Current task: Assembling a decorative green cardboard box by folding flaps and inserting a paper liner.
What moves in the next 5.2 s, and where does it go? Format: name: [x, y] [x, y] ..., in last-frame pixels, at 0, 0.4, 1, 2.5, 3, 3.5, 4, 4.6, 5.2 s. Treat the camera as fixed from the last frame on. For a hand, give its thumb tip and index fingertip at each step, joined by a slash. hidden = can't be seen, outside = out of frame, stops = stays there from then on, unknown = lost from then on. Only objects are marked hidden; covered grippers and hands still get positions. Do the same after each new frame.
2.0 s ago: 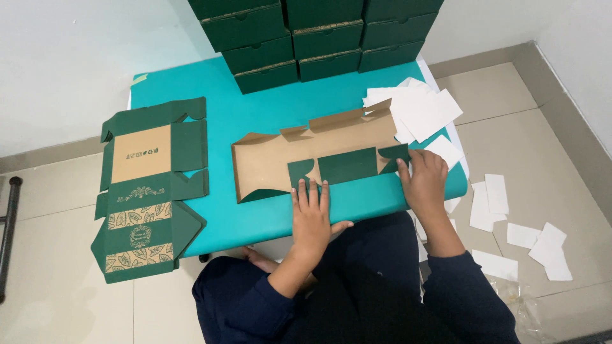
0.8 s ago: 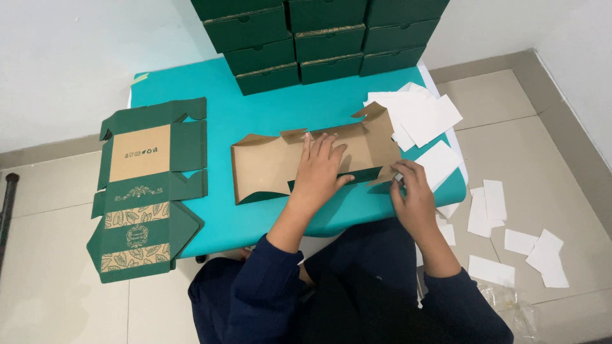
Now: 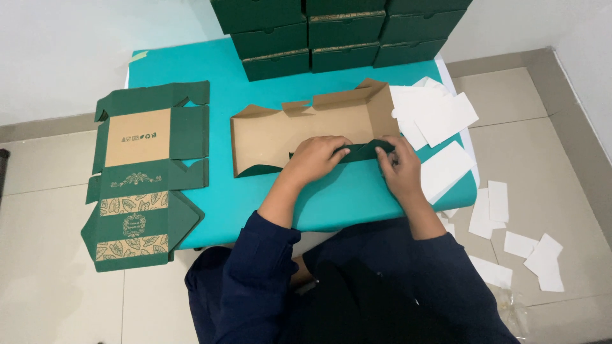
left hand: [349, 149]/[350, 148] [347, 149]/[351, 147] [354, 157]/[349, 154] [299, 169]/[299, 171] [316, 158]/[320, 154] [328, 161]/[331, 160] [340, 167]/[340, 165] [302, 168]/[306, 164] [325, 186]/[313, 151]
right hand: [380, 147]/[381, 139] [388, 147]/[385, 141] [367, 149]/[364, 140] [358, 155]/[361, 147] [356, 160]/[355, 156] [356, 161]/[355, 160] [354, 164]/[354, 161] [395, 148]/[374, 147] [348, 152]/[344, 127]

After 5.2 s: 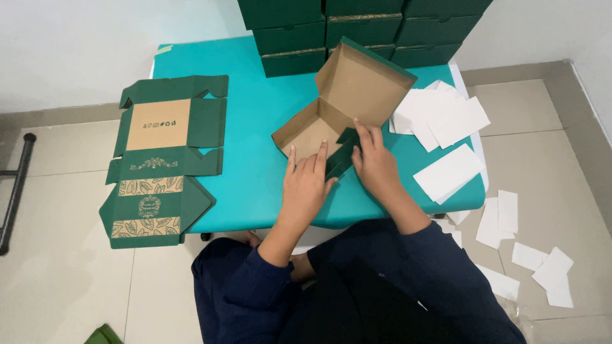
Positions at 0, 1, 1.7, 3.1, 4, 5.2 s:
green cardboard box with leaf-patterned lid: [339, 119] [375, 98] [365, 91] [352, 93] [351, 93] [347, 121]
left hand: [334, 180]/[324, 144] [345, 134]/[337, 132] [347, 138]/[343, 129] [331, 135]/[328, 127] [339, 135]/[331, 129] [318, 115]/[319, 92]
right hand: [358, 147]/[355, 123] [387, 139]/[381, 134] [363, 122]/[362, 117] [350, 135]/[345, 120] [350, 135]/[346, 118] [369, 125]/[370, 132]

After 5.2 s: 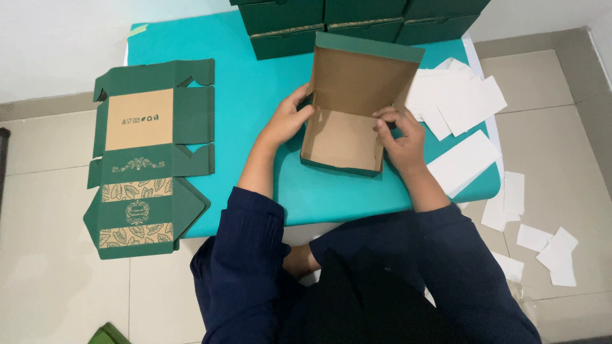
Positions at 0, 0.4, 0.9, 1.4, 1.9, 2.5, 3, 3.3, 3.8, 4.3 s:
green cardboard box with leaf-patterned lid: [352, 113] [336, 100] [337, 93] [335, 90] [336, 94] [336, 101] [343, 109] [352, 104] stops
white paper liner: [473, 105] [473, 105] [455, 112] [374, 121] [322, 111] [336, 115] stops
left hand: [318, 106]/[319, 79] [298, 82]/[303, 71] [298, 81]/[299, 94] [295, 86]/[297, 71] [296, 85]/[300, 74] [309, 110]/[279, 61] [294, 88]/[298, 60] [300, 96]/[302, 64] [311, 99]/[319, 69] [300, 100]/[311, 67]
right hand: [378, 119]/[379, 126] [422, 112]/[424, 95] [455, 119]/[455, 119] [420, 113]/[431, 77] [349, 106]/[350, 107] [391, 71]/[414, 77] [390, 80]/[379, 65] [391, 80]/[380, 60] [397, 84]/[384, 60] [387, 86]/[379, 66]

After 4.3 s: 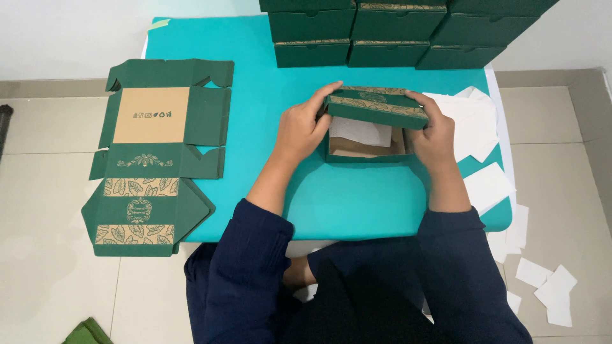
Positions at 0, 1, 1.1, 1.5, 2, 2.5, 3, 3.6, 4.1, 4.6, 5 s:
left hand: [323, 114]/[339, 84] [326, 117]/[343, 85] [325, 117]/[343, 87] [326, 116]/[344, 87] [331, 123]/[347, 91] [333, 125]/[349, 93] [329, 120]/[347, 88] [326, 123]/[348, 91] [328, 128]/[351, 100] [324, 136]/[349, 93] [342, 149]/[346, 88]
right hand: [413, 110]/[406, 89] [412, 107]/[407, 93] [413, 107]/[408, 94] [413, 106]/[409, 94] [412, 108]/[409, 95] [412, 110]/[410, 96] [411, 109]/[409, 96] [410, 111]/[409, 97] [408, 115]/[410, 98] [405, 117]/[406, 95] [406, 134]/[408, 85]

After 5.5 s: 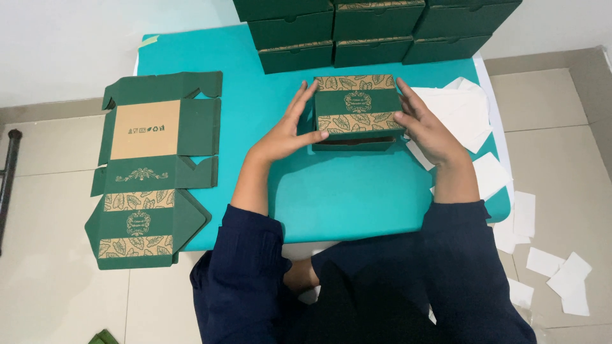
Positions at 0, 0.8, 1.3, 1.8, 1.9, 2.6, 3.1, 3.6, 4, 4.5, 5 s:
green cardboard box with leaf-patterned lid: [357, 111] [360, 113] [357, 113] [349, 116] [347, 116] [341, 113] [341, 114] [343, 116] [347, 111] [354, 102] [345, 94]
left hand: [329, 135]/[319, 83] [323, 110]/[315, 76] [319, 102]/[315, 79] [310, 101]/[309, 83] [310, 100]/[309, 82] [302, 94]/[302, 77] [303, 96]/[303, 79] [331, 145]/[301, 79] [334, 161]/[301, 79] [346, 141]/[342, 96] [338, 134]/[285, 64]
right hand: [388, 111]/[397, 75] [401, 113]/[396, 76] [386, 113]/[388, 84] [384, 119]/[384, 82] [390, 111]/[389, 88] [385, 125]/[391, 131] [383, 133]/[387, 137] [377, 136]/[392, 142] [383, 122]/[394, 133] [392, 108]/[395, 120] [392, 102]/[399, 95]

